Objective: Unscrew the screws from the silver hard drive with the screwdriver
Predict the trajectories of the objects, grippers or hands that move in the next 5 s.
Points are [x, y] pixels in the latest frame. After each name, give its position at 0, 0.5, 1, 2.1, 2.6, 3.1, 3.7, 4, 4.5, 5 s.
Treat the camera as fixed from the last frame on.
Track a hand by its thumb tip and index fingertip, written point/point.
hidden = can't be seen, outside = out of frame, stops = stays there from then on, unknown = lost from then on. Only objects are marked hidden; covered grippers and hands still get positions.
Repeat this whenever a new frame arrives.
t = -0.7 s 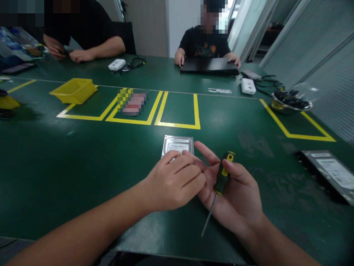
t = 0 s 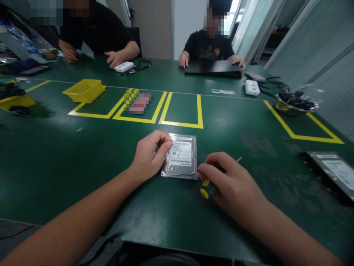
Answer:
black and yellow screwdriver: [211, 187] [203, 183] [201, 182] [208, 181] [207, 183] [204, 183] [206, 183] [206, 184] stops
left hand: [169, 142]/[169, 145] [165, 141]/[169, 140] [167, 141]/[170, 142] [186, 169]/[192, 168] [186, 170]/[191, 170] [189, 171]/[188, 173] [186, 168]/[189, 172] [186, 170]/[188, 174] [188, 172]/[186, 176] [187, 172]/[186, 177]
right hand: [208, 174]/[201, 171] [198, 182]/[192, 166] [200, 180]/[190, 165] [199, 177]/[197, 166] [198, 180]/[195, 167] [197, 178]/[192, 168] [199, 178]/[196, 170] [199, 179]/[195, 172] [198, 180]/[195, 173] [197, 181]/[194, 174]

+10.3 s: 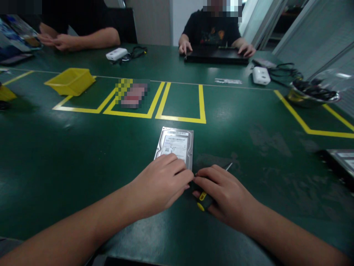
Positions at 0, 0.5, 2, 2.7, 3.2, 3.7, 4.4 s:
black and yellow screwdriver: [206, 200] [206, 200] [206, 201] [209, 199] [255, 205] [276, 198] [254, 191]
right hand: [198, 193]/[192, 184] [198, 193]/[192, 183] [198, 194]/[192, 184] [202, 193]/[197, 179] [234, 182]/[235, 177] [246, 198]/[245, 179] [224, 193]/[228, 178]

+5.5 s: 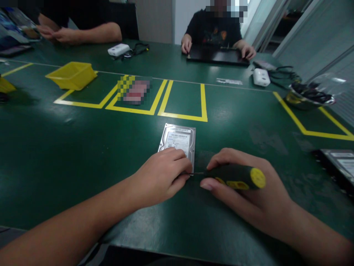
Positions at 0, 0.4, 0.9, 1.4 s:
black and yellow screwdriver: [230, 177] [208, 157] [211, 157] [212, 163]
right hand: [205, 185]/[210, 174] [191, 171]/[197, 164] [208, 166]/[207, 152] [231, 182]/[204, 163]

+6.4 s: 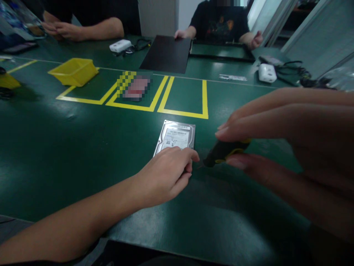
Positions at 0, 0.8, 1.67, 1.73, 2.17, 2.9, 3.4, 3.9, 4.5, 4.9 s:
black and yellow screwdriver: hidden hidden [214, 157] [214, 158] [216, 158] [208, 159] [205, 160] [203, 161] [202, 162] [198, 162]
left hand: [188, 172]/[196, 164] [189, 172]/[196, 162] [188, 171]/[198, 160] [188, 171]/[198, 160] [187, 170]/[197, 161] [188, 173]/[196, 163] [190, 174]/[196, 165] [191, 174]/[194, 169] [191, 173]/[190, 172] [190, 172]/[189, 172]

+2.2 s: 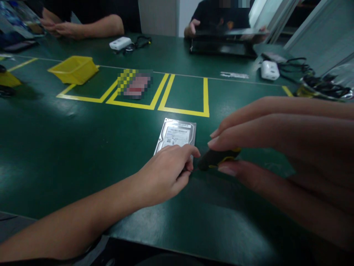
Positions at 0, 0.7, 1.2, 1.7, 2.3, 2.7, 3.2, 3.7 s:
black and yellow screwdriver: [216, 157] [207, 158] [204, 159] [203, 161] [201, 162] [197, 161] [197, 161] [197, 165]
left hand: [187, 169]/[197, 160] [188, 171]/[196, 162] [190, 173]/[196, 164] [191, 173]/[194, 167] [191, 172]/[190, 171] [190, 171]/[189, 171] [191, 171]/[190, 171] [194, 174]/[192, 171]
right hand: [230, 161]/[223, 159] [223, 154]/[203, 154] [220, 156]/[200, 156] unknown

